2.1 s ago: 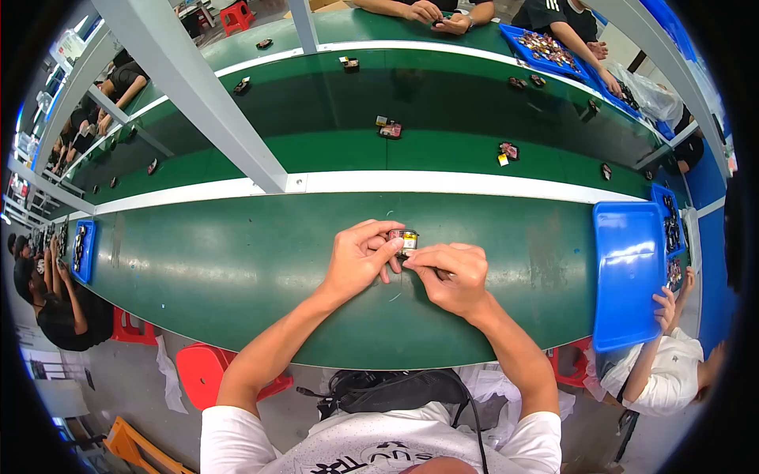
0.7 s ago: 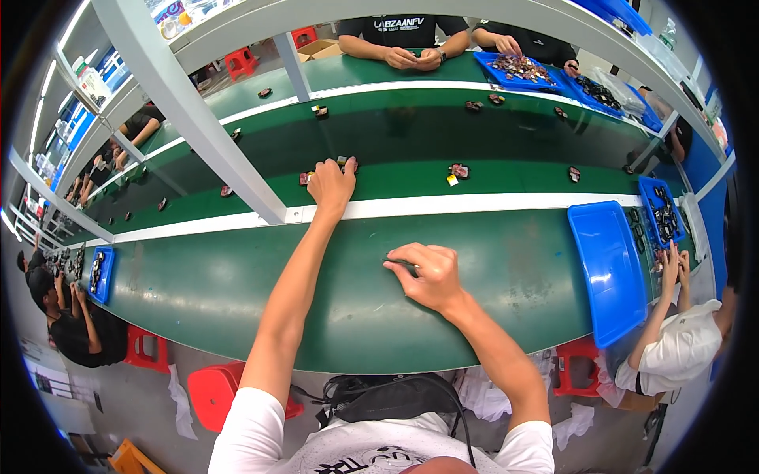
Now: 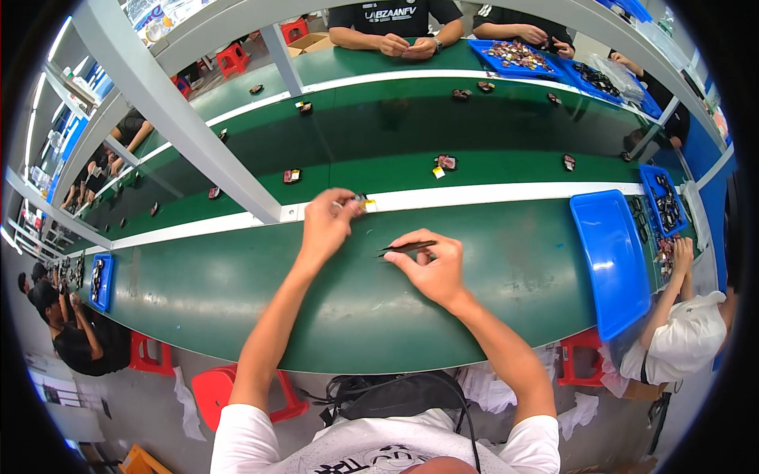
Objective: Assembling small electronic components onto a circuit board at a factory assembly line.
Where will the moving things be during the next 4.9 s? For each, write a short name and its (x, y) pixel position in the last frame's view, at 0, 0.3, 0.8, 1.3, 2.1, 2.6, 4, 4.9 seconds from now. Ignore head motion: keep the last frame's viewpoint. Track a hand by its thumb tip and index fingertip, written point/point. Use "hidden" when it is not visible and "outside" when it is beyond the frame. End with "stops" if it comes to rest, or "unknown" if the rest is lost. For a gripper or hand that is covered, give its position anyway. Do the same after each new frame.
black tweezers: (408, 248) (411, 245) (414, 246) (418, 243) (421, 242) (421, 243) (431, 244) (433, 245)
small black circuit module with battery: (358, 204) (368, 244) (362, 245) (363, 243) (364, 242) (366, 245) (373, 242) (379, 246)
left hand: (354, 204)/(353, 198) (369, 246)/(370, 237) (374, 248)/(376, 239) (375, 247)/(379, 237) (376, 247)/(378, 236) (380, 249)/(383, 238) (383, 252)/(384, 230) (381, 259)/(387, 236)
right hand: (391, 253)/(398, 245) (394, 252)/(399, 244) (398, 251)/(405, 244) (401, 250)/(408, 242) (403, 251)/(410, 242) (405, 251)/(411, 240) (413, 251)/(421, 244) (412, 251)/(419, 245)

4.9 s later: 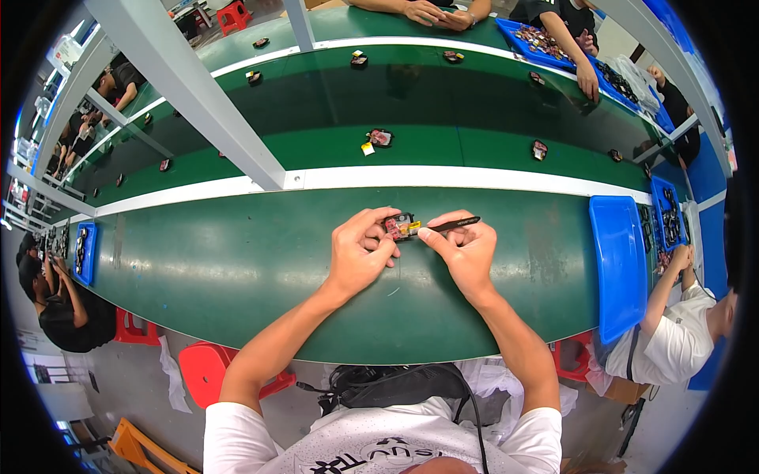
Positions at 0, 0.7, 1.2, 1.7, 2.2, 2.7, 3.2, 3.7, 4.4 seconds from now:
black tweezers: (446, 226) (452, 224) (450, 228) (450, 230) (451, 233) (453, 238) (451, 247) (451, 236) (453, 230)
left hand: (389, 235)/(397, 212) (393, 229)/(398, 207) (391, 223)/(401, 208) stops
right hand: (424, 230)/(431, 225) (430, 227)/(437, 222) (426, 234)/(433, 228) (426, 235)/(433, 229) (425, 237)/(432, 231) (424, 239)/(433, 234) (424, 244)/(427, 241) (425, 238)/(434, 231) (427, 235)/(435, 230)

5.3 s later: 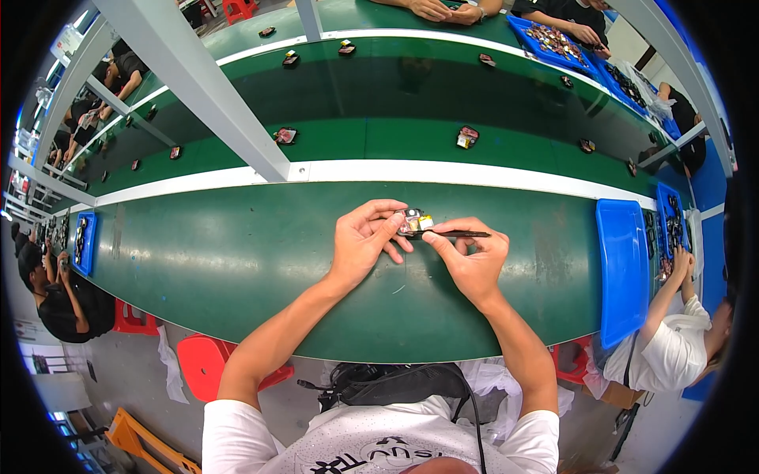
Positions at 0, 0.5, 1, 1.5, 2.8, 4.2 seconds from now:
black tweezers: (454, 233) (459, 224) (457, 224) (455, 224) (453, 228) (444, 245)
right hand: (430, 233)/(438, 226) (434, 228)/(440, 221) (431, 227)/(438, 222) (432, 228)/(437, 220) (427, 230)/(433, 225) (419, 245)/(423, 240)

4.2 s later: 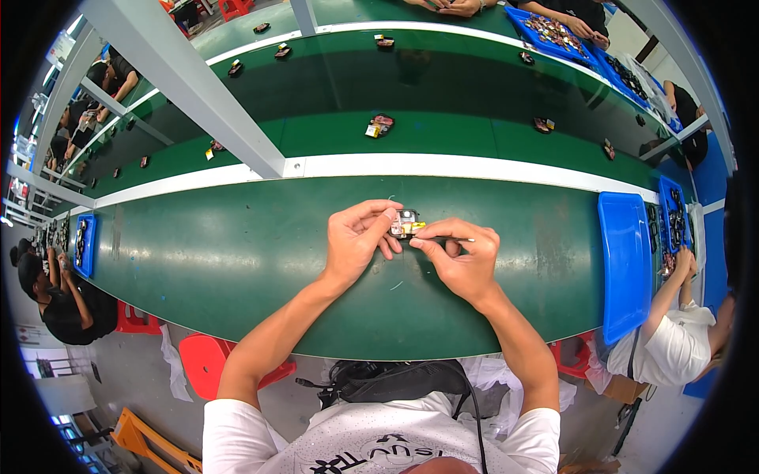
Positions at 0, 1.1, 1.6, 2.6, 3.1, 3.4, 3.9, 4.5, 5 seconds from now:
black tweezers: (445, 239) (435, 244) (431, 237) (435, 248) (437, 244) (439, 246) (472, 220) (468, 239) (482, 235)
small black circuit module with battery: (406, 224) (401, 231) (399, 227) (388, 124) stops
small black circuit module with battery: (215, 147) (215, 147) (215, 147) (215, 147) (178, 151) (187, 190) (414, 252) (435, 252) (453, 249)
left hand: (392, 213)/(400, 208) (403, 220)/(404, 211) (396, 218)/(399, 208) (201, 167)/(203, 174) (184, 147)/(178, 157) (190, 188)/(186, 192) (403, 237)/(406, 233) (417, 240)/(420, 235) (433, 242)/(436, 235)
right hand: (419, 239)/(423, 234) (418, 239)/(419, 241) (417, 236)/(421, 231) (424, 242)/(431, 240) (425, 238)/(430, 235) (429, 243)/(435, 238) (449, 229)/(458, 221) (446, 251)/(455, 242) (458, 245)/(465, 239)

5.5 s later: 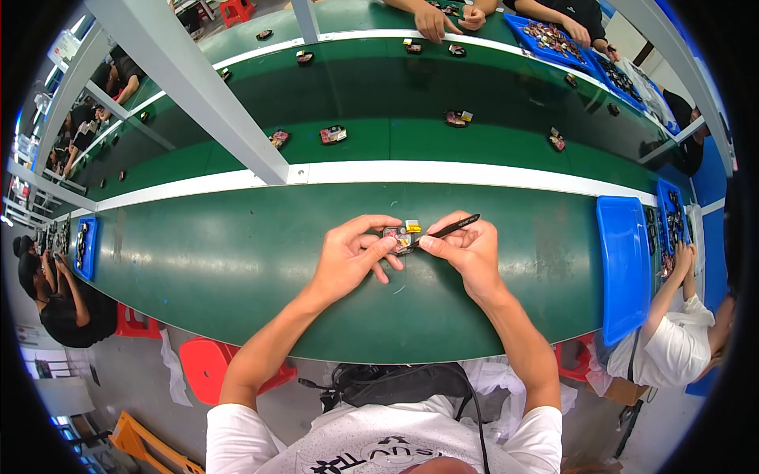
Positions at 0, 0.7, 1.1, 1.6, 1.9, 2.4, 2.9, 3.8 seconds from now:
black tweezers: (449, 229) (456, 249) (457, 254) (461, 263) (463, 275) (463, 247) (480, 246) (485, 239)
small black circuit module with battery: (401, 238) (420, 242) (422, 246) (427, 241) (432, 245) (438, 197) (432, 146) (432, 146)
small black circuit module with battery: (279, 139) (279, 139) (279, 139) (279, 139) (279, 139) (279, 139) (279, 139) (246, 140)
left hand: (392, 240)/(398, 221) (401, 245)/(413, 224) (404, 248)/(416, 234) (409, 246)/(419, 230) (417, 251)/(424, 232) (417, 195)/(417, 185) (327, 220)/(323, 229) (247, 137)/(241, 149)
right hand: (424, 241)/(430, 231) (427, 255)/(436, 248) (430, 260)/(436, 254) (436, 265)/(442, 261) (440, 269)/(442, 270) (453, 244)/(461, 241) (467, 241)/(477, 239) (473, 238)/(482, 234)

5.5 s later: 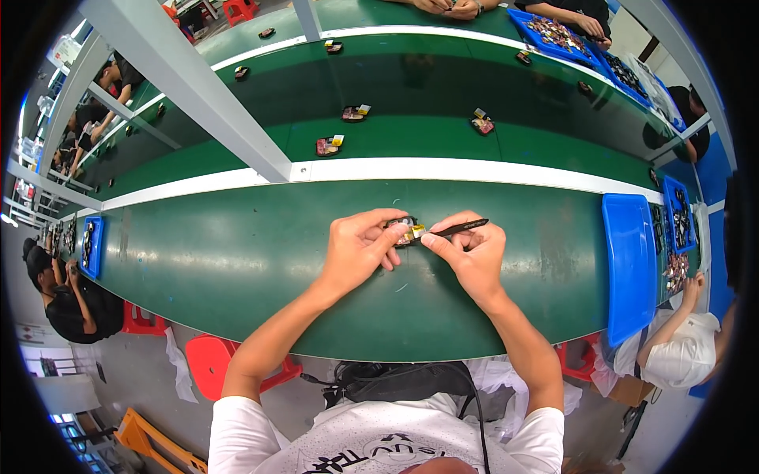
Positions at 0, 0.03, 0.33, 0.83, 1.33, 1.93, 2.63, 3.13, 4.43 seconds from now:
black tweezers: (454, 229) (455, 229) (453, 242) (459, 244) (462, 246) (468, 263) (486, 231) (479, 241) (499, 236)
small black circuit module with battery: (406, 232) (407, 233) (417, 239) (432, 237) (446, 238) (463, 243) (458, 133) (460, 139) (460, 139)
small black circuit module with battery: (355, 113) (355, 113) (355, 113) (355, 113) (355, 113) (355, 113) (355, 113) (324, 91) (508, 244)
left hand: (400, 227)/(404, 216) (400, 227)/(404, 216) (405, 228)/(416, 225) (409, 227)/(420, 219) (415, 228)/(423, 219) (427, 233)/(432, 227) (408, 114)/(395, 119) (317, 106)/(311, 102) (450, 230)/(449, 218)
right hand: (427, 236)/(433, 231) (427, 236)/(434, 231) (427, 244)/(434, 240) (432, 246)/(439, 240) (439, 250)/(446, 242) (445, 258)/(448, 258) (468, 232)/(477, 226) (464, 241)/(475, 237) (476, 243)/(482, 233)

